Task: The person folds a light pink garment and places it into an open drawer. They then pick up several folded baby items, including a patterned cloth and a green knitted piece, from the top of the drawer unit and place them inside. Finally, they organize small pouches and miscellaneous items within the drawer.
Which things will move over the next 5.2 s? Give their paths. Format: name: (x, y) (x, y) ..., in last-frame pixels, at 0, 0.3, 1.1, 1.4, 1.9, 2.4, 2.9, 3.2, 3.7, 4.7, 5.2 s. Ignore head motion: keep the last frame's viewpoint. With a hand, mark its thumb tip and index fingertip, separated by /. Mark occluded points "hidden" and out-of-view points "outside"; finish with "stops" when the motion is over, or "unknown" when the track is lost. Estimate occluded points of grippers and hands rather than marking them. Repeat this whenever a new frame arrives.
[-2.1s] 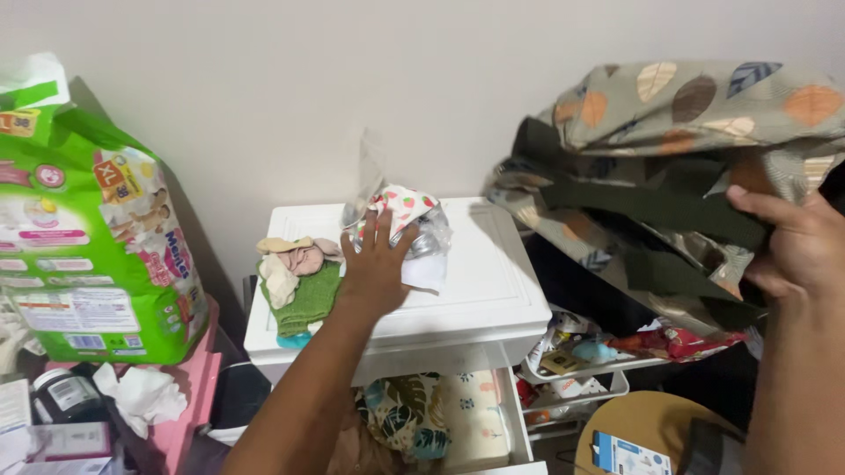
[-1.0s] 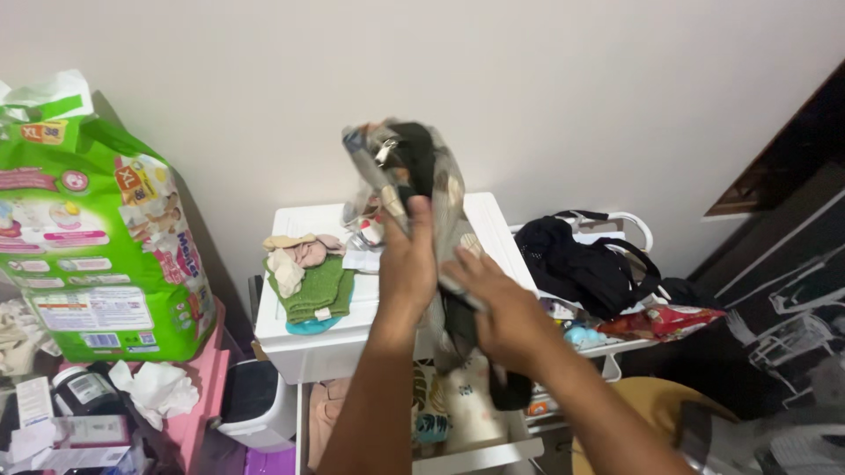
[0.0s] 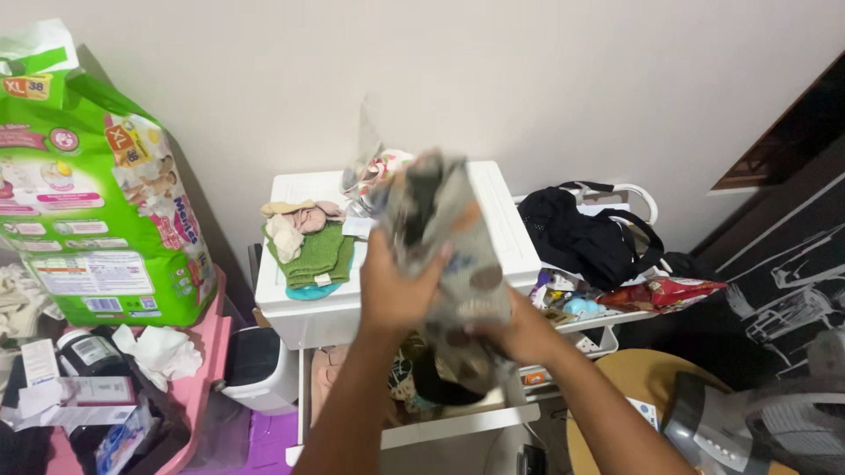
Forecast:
leaf-patterned tote bag: (446, 264) (438, 362) (414, 362) (420, 355) (420, 356) (420, 352) (416, 352) (426, 369) (452, 371) (451, 361) (427, 351)
left hand: (447, 247)/(403, 216) (410, 361)/(383, 339) (397, 374)/(367, 335) (397, 367)/(376, 331) (388, 351)/(377, 331) (402, 357)/(377, 334) (399, 348)/(344, 332) (391, 355)/(360, 329) (421, 338)/(375, 330) (431, 346)/(382, 323) (387, 331)/(366, 327)
right hand: (468, 331)/(468, 284) (486, 372)/(466, 333) (436, 358)/(451, 324) (440, 341)/(461, 309) (440, 378)/(443, 334) (437, 356)/(432, 319) (424, 341)/(449, 309) (434, 350)/(453, 331) (465, 351)/(470, 345) (476, 370)/(470, 318) (469, 332)/(478, 314)

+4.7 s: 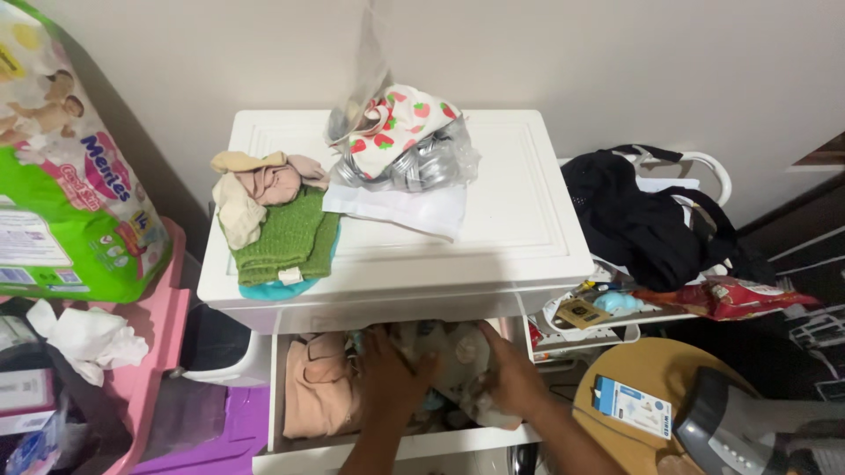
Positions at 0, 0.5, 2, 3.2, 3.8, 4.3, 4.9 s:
leaf-patterned tote bag: (452, 363) (423, 349) (419, 338) hidden hidden hidden hidden
white plastic drawer with clothes: (403, 396) (403, 396) (402, 389) (402, 338) (394, 327) stops
left hand: (429, 350)/(370, 317) (375, 330)/(350, 320) (263, 432)/(253, 418) (249, 322)/(258, 311) (233, 332)/(252, 304) (297, 346)/(279, 350) (298, 337)/(289, 339)
right hand: (483, 384)/(481, 319) (478, 338)/(492, 317) (544, 396)/(528, 383) (566, 295)/(538, 278) (569, 302)/(549, 286) (509, 336)/(506, 334) (508, 321)/(506, 319)

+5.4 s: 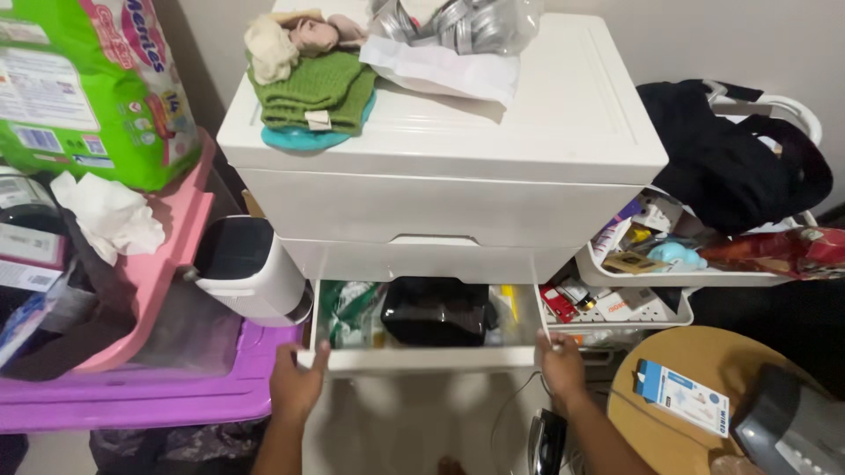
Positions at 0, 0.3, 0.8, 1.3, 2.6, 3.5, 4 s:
green and clear pouch: (351, 314) (351, 314) (351, 314) (351, 314) (349, 304) (340, 330) (488, 127)
black bag with clear window: (436, 311) (436, 311) (436, 311) (436, 311) (423, 325) (431, 310) (456, 318)
left hand: (326, 345)/(303, 349) (322, 372)/(303, 373) (316, 358)/(293, 350) (216, 58)/(156, 46) (352, 332)/(351, 322) (322, 363)/(327, 340) (402, 158)/(391, 104)
right hand: (540, 333)/(546, 336) (537, 361)/(546, 358) (537, 356)/(550, 344) (447, 121)/(449, 113) (433, 328)/(436, 316) (421, 345)/(422, 310) (542, 195)/(537, 55)

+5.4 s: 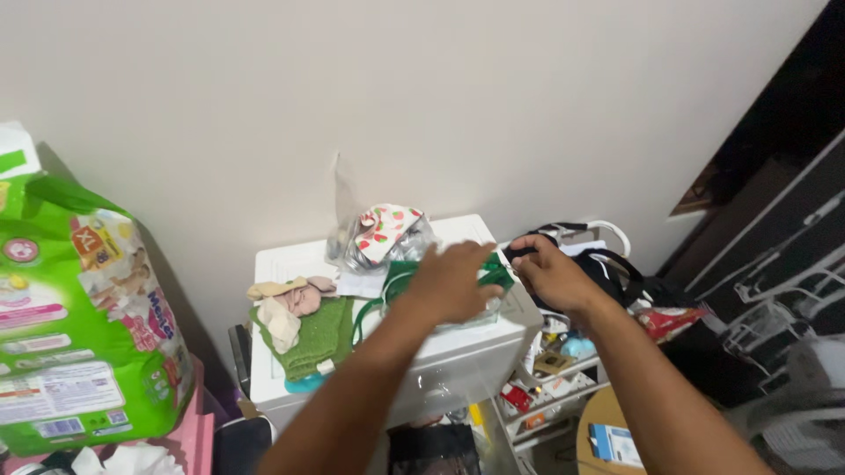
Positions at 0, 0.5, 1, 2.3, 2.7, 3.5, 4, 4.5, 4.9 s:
green and clear pouch: (442, 288) (433, 299) (453, 301) (533, 225) (478, 229) (497, 250) stops
left hand: (496, 292)/(491, 248) (515, 271)/(505, 275) (478, 255)/(468, 255) (513, 215)/(476, 182) (520, 228)/(484, 209) (424, 391)/(426, 397) (409, 454)/(375, 442) (416, 464)/(405, 452) outside/(398, 473)
right hand: (515, 265)/(511, 252) (514, 270)/(505, 248) (501, 299)/(503, 273) (564, 227)/(570, 215) (501, 252)/(513, 235) (448, 365)/(435, 360) (462, 429)/(469, 415) (467, 439)/(471, 439) (474, 449)/(472, 444)

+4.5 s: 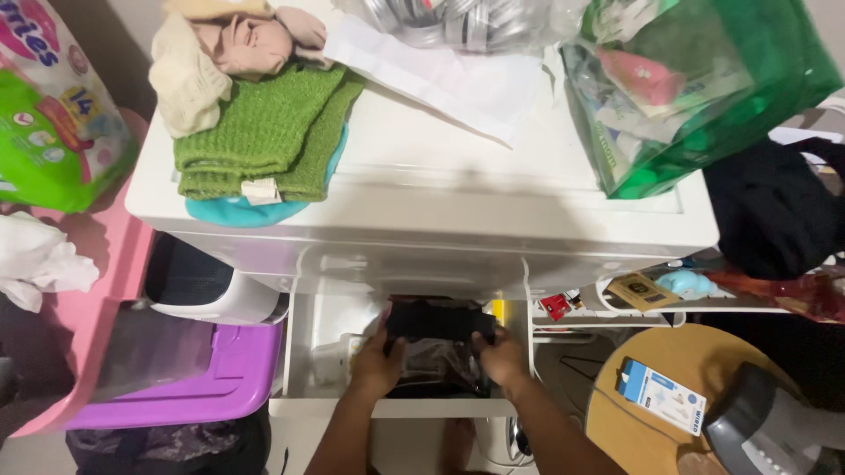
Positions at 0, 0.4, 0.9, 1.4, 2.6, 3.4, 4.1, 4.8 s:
green and clear pouch: (687, 86) (687, 86) (687, 86) (687, 86) (758, 23) outside outside outside
black bag with clear window: (436, 346) (427, 362) (564, 390) outside outside outside (667, 17) (662, 10)
left hand: (402, 345)/(392, 326) (375, 376)/(371, 362) (352, 307)/(363, 216) outside outside outside outside (485, 296)/(480, 261)
right hand: (473, 335)/(477, 333) (480, 362)/(479, 352) outside outside outside outside outside (574, 344)/(563, 336)

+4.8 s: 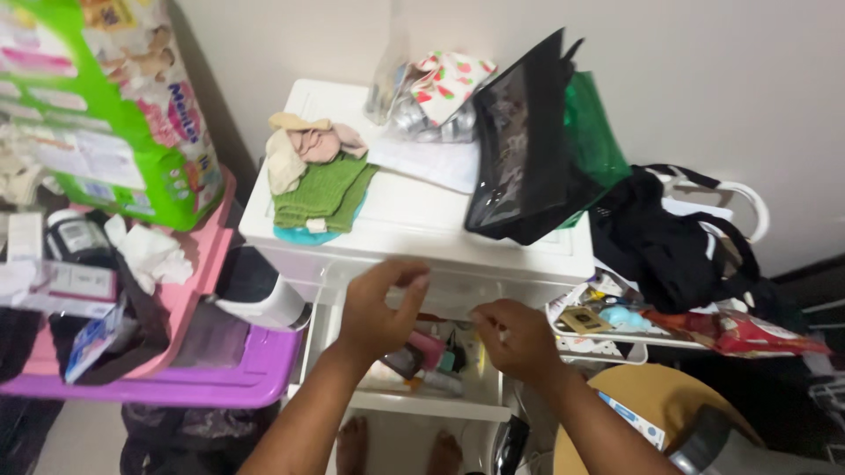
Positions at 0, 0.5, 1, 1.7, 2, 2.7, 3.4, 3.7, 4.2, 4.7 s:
black power adapter with cord: hidden hidden hidden (442, 362) (430, 367) (382, 355) (358, 280) (354, 274) (361, 300) (360, 360)
left hand: (423, 281)/(424, 267) (409, 364)/(404, 341) (400, 372)/(395, 349) (395, 379)/(391, 358) (418, 392)/(407, 372) (403, 370)/(404, 362) (376, 305)/(360, 272) (368, 306)/(362, 255) (388, 323)/(385, 307) (380, 380)/(378, 364)
right hand: (482, 323)/(479, 320) (462, 364)/(456, 353) (456, 350)/(449, 340) (463, 359)/(457, 353) (453, 370)/(448, 357) (403, 364)/(391, 346) (412, 272)/(373, 260) (407, 269)/(379, 262) (432, 294)/(406, 293) (393, 373)/(382, 363)

